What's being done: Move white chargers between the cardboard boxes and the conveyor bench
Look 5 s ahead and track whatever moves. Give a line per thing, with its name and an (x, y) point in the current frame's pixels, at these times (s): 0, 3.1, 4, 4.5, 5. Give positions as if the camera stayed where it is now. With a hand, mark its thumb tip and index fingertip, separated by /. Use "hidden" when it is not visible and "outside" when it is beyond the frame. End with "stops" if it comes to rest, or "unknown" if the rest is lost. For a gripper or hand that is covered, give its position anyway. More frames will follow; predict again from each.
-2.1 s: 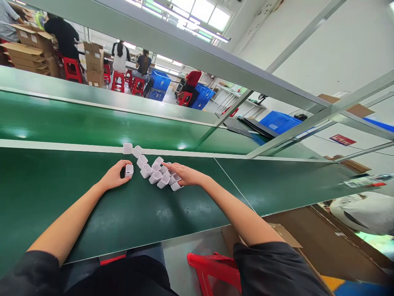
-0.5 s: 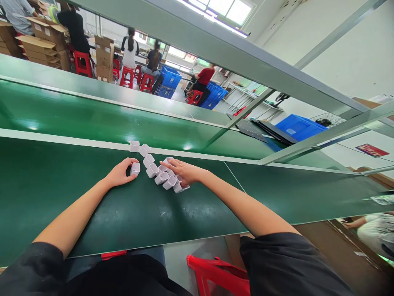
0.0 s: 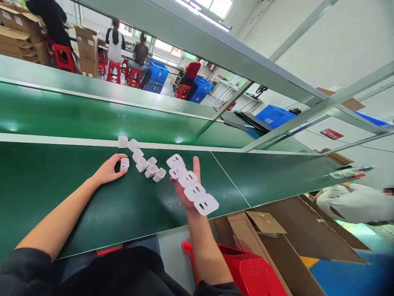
row of white chargers: (192, 185) hidden outside outside hidden

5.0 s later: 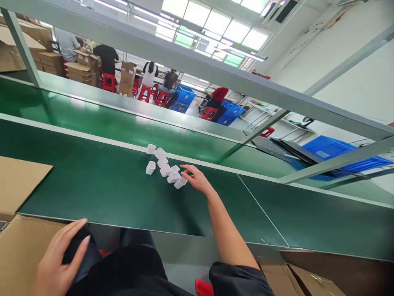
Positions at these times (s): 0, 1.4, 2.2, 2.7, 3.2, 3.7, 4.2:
row of white chargers: (173, 175) (168, 179) (169, 180) (167, 180) (178, 196) (128, 219) (58, 243)
left hand: (77, 243)/(78, 220) (165, 185)/(165, 169) (166, 182)/(168, 170) (147, 186)/(149, 165) (138, 212)/(135, 184) (106, 235)/(106, 207) outside
right hand: (182, 172)/(179, 167) (171, 189)/(171, 171) (179, 182)/(170, 170) (176, 183)/(156, 173) (180, 191)/(169, 169) (127, 208)/(105, 202) (28, 244)/(27, 232)

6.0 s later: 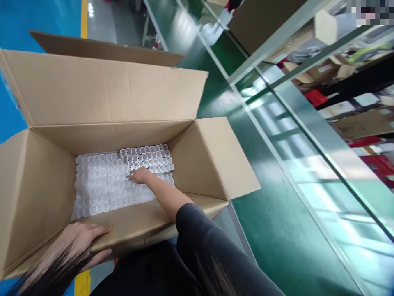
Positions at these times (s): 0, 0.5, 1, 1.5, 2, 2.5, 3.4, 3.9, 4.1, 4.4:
right hand: (132, 181)/(127, 178) (287, 262)/(272, 227) outside outside outside outside outside outside outside outside

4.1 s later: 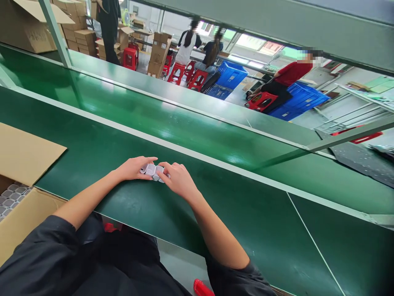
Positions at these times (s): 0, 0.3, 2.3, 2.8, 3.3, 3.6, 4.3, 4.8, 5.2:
right hand: (158, 171)/(158, 168) (156, 168)/(159, 163) (158, 171)/(169, 156) (155, 173)/(166, 156) unknown

